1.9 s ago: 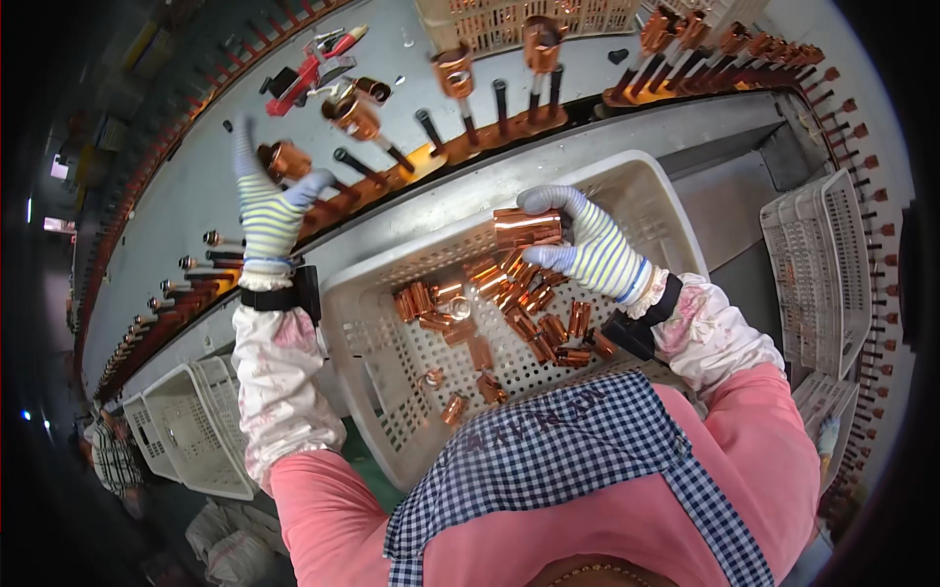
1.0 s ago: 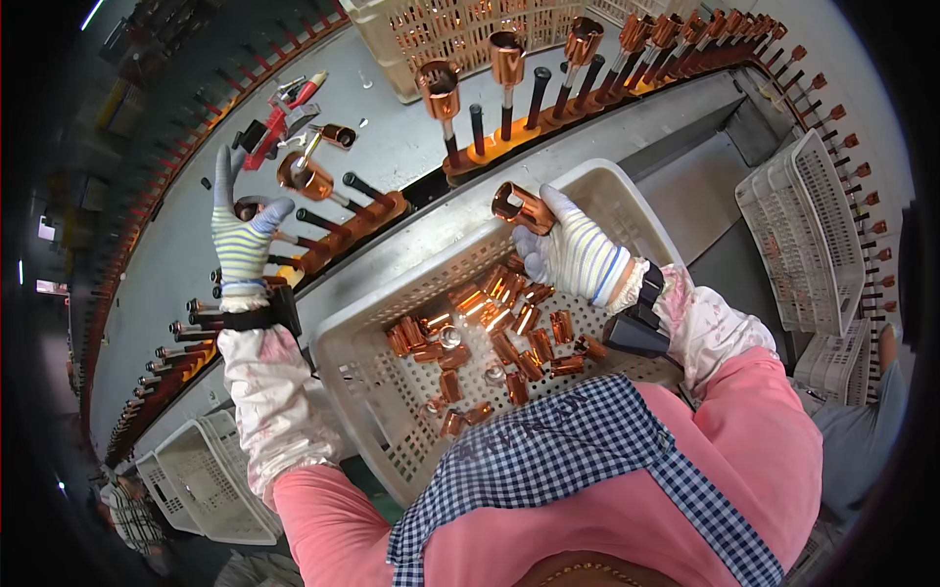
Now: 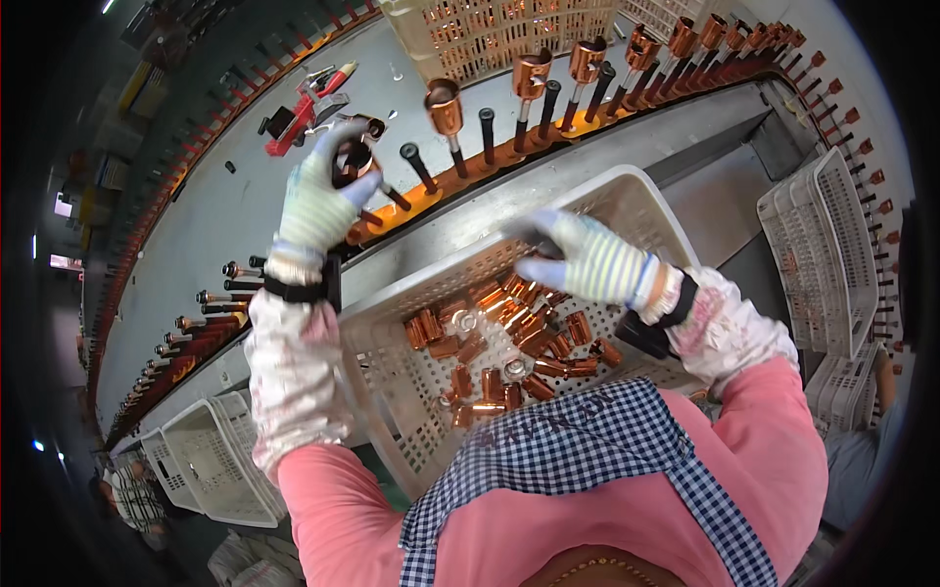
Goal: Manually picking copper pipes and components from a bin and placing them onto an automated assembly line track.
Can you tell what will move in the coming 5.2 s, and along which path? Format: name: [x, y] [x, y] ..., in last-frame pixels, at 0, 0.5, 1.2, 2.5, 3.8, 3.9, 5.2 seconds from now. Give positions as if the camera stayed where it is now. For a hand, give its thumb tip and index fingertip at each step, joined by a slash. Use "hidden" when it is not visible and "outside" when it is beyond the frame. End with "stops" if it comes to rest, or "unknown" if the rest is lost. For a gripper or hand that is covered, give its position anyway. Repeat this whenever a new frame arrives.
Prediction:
shiny copper sleeve: [444, 107] [254, 270] hidden hidden hidden hidden hidden
shiny copper sleeve: [530, 73] [530, 73] [471, 193] hidden hidden hidden hidden
shiny copper sleeve: [587, 59] [587, 59] [260, 235] hidden hidden hidden hidden
left hand: [372, 183]/[358, 132] [289, 268]/[281, 245] [279, 242]/[211, 219] [408, 337]/[384, 289] [420, 322]/[463, 340] [425, 320]/[465, 338] [299, 281]/[277, 256]
right hand: [518, 271]/[501, 228] [271, 274]/[278, 242] [466, 146]/[438, 181] [490, 345]/[478, 319] [481, 377]/[448, 308] [485, 377]/[452, 308] [618, 355]/[563, 300]

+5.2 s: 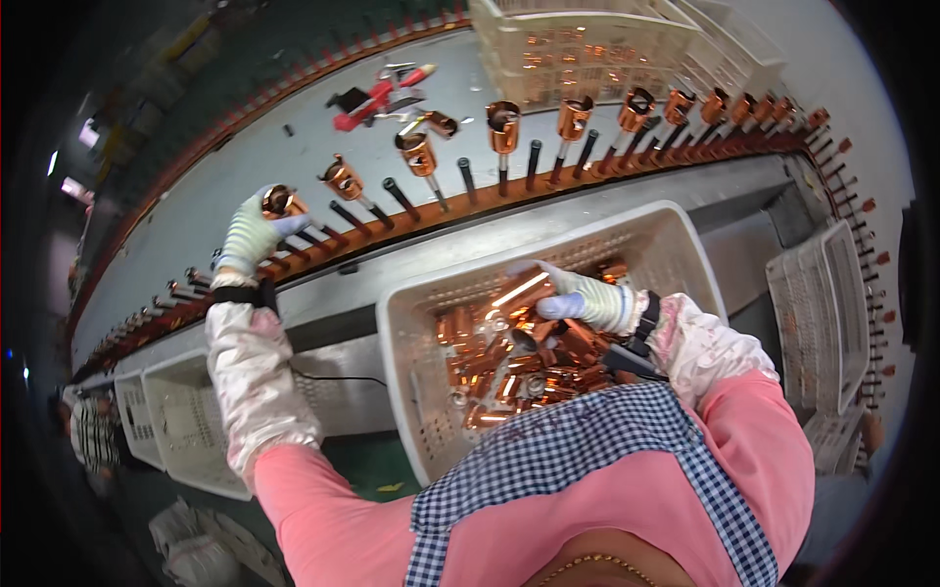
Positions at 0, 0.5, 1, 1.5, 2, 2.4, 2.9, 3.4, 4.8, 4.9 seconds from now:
white perforated plastic bin: [546, 338] [546, 338] [546, 338] [546, 338] [546, 338] [546, 338] [546, 338] [473, 335] [489, 331] [489, 331]
shiny copper sleeve: [521, 291] [657, 299] [446, 348] hidden hidden hidden hidden hidden hidden hidden
shiny copper sleeve: hidden [546, 158] [546, 158] [290, 193] hidden hidden hidden hidden hidden hidden
shiny copper sleeve: hidden [621, 152] [621, 152] [322, 176] hidden hidden hidden hidden hidden hidden
left hand: [296, 218]/[285, 197] [561, 428]/[563, 358] [309, 280]/[285, 244] [304, 209]/[306, 176] [374, 297]/[375, 233] [401, 168]/[393, 105] [444, 378]/[453, 329] [359, 336]/[328, 293] [338, 222]/[300, 194] [329, 201]/[289, 178]
right hand: [535, 311]/[502, 275] [676, 322]/[631, 282] [452, 360]/[445, 323] [337, 201]/[325, 170] [482, 206]/[483, 163] [448, 162]/[436, 121] [542, 164]/[558, 95] [453, 173]/[438, 150] [540, 171]/[544, 138] [532, 145]/[540, 108]

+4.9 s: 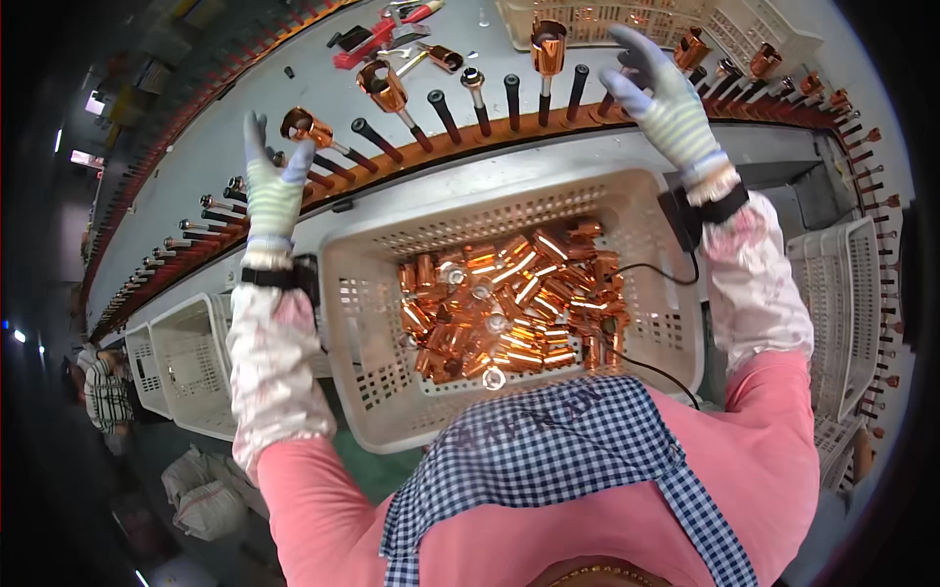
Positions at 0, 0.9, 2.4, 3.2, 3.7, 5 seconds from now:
shiny copper sleeve: [548, 47] [421, 243] hidden hidden hidden hidden
left hand: [309, 139]/[258, 112] [426, 258]/[414, 230] [419, 173]/[400, 175] [420, 172]/[401, 177] [417, 175]/[399, 178] [426, 172]/[404, 173]
right hand: [603, 76]/[612, 31] [625, 109]/[631, 73] [626, 33]/[617, 6] [510, 241]/[514, 226] [549, 43]/outside [595, 170]/[567, 144]

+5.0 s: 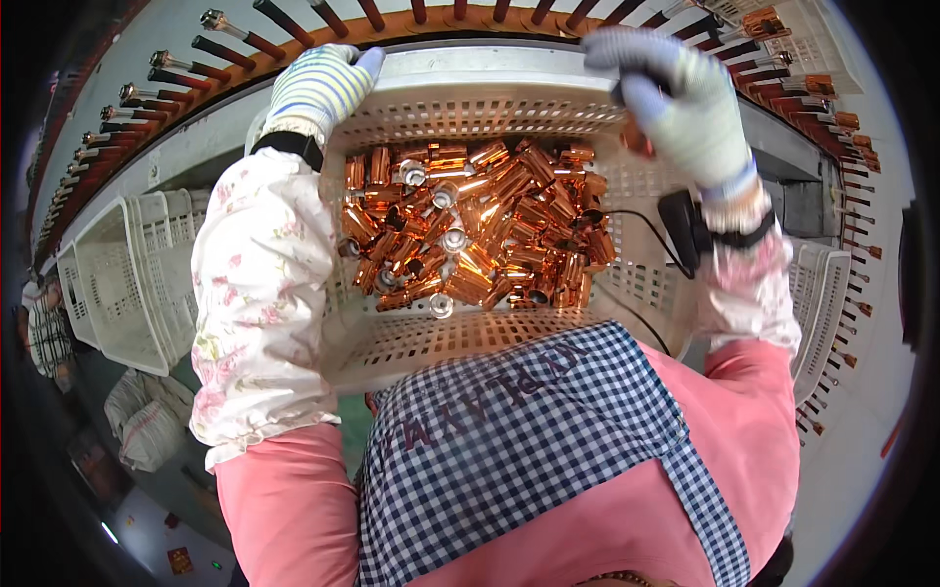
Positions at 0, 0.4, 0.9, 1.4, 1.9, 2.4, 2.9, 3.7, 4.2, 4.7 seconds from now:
white perforated plastic bin: [485, 235] [480, 235] [479, 236] [481, 231] [480, 220] [471, 213] stops
shiny copper sleeve: [637, 135] [739, 28] [658, 191] [650, 192] [646, 183] hidden hidden hidden hidden hidden
shiny copper sleeve: [764, 23] [710, 57] [625, 115] [623, 133] [627, 128] [583, 145] hidden hidden hidden hidden
left hand: [381, 54]/[350, 59] [362, 55]/[334, 61] [370, 55]/[343, 61] [366, 53]/[340, 57] [362, 47]/[335, 57] outside outside [582, 40]/outside outside outside
right hand: [630, 75]/[599, 36] outside [617, 95]/[607, 102] [654, 113]/[612, 112] [663, 101]/[612, 104] [607, 151]/[587, 136] [602, 143]/[595, 126] [587, 176]/[578, 162] stops

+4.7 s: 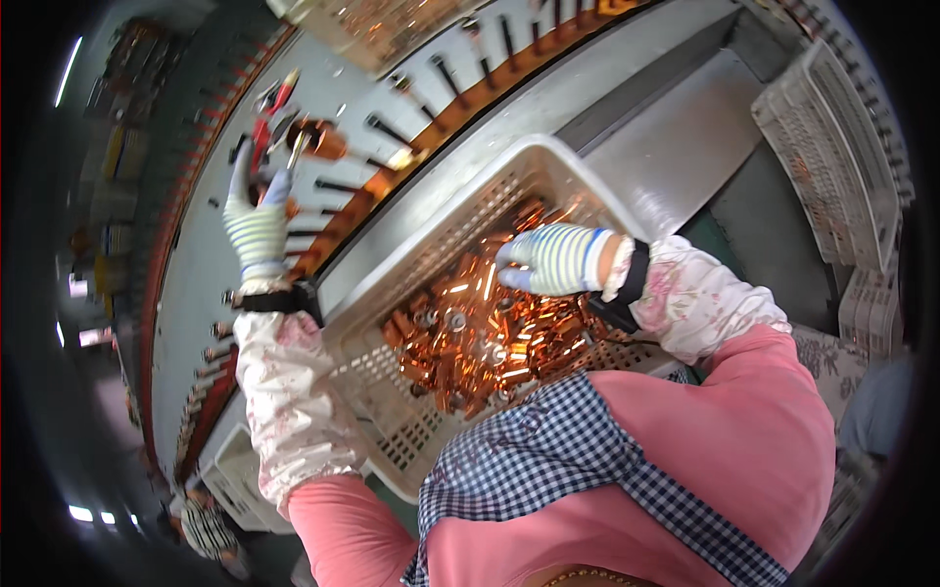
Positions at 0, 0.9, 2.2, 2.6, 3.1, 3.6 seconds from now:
shiny copper sleeve: hidden hidden [444, 29] [467, 133] [523, 170] [540, 168]
shiny copper sleeve: hidden hidden [299, 166] [264, 227] [279, 230] [486, 351]
shiny copper sleeve: hidden hidden hidden [322, 119] [263, 189] hidden
left hand: [283, 175]/[254, 144] [428, 354]/[421, 330] [323, 266]/[316, 249] [246, 187]/[243, 177] [280, 180]/[277, 167] [487, 375]/[481, 343]
right hand: [505, 278]/[509, 265] [461, 204]/[443, 161] [504, 169]/[492, 149] [402, 140]/[392, 113] [530, 119]/[471, 152] [553, 131]/[487, 165]

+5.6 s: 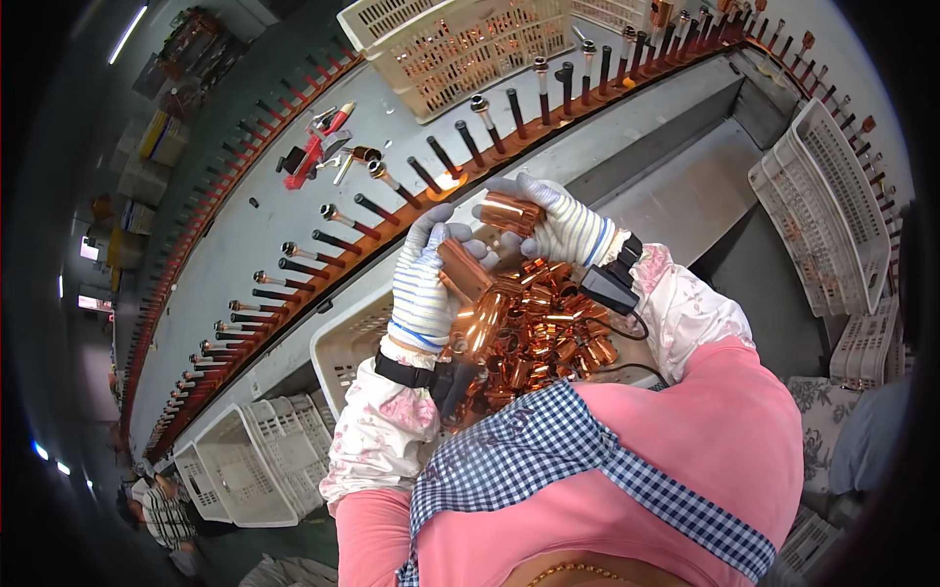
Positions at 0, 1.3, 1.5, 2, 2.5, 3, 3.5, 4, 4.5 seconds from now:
shiny copper sleeve: [510, 214] [489, 238] [491, 237] [464, 194] hidden hidden hidden hidden hidden
shiny copper sleeve: hidden [499, 84] [499, 84] [499, 84] [315, 180] hidden hidden hidden hidden
shiny copper sleeve: hidden hidden hidden [580, 35] [580, 35] [518, 120] [463, 202] [456, 220] [442, 229]
left hand: [438, 229]/[447, 213] [459, 222]/[475, 250] [458, 222]/[476, 264] [421, 231]/[448, 252] [377, 253]/[372, 257] stops
right hand: [525, 180]/[489, 189] [507, 214]/[499, 267] [509, 211]/[508, 266] [476, 188]/[488, 222] [333, 195]/[337, 177] [396, 139]/[404, 105] [459, 179]/[457, 187] [465, 197]/[448, 204] [449, 254]/[439, 214]

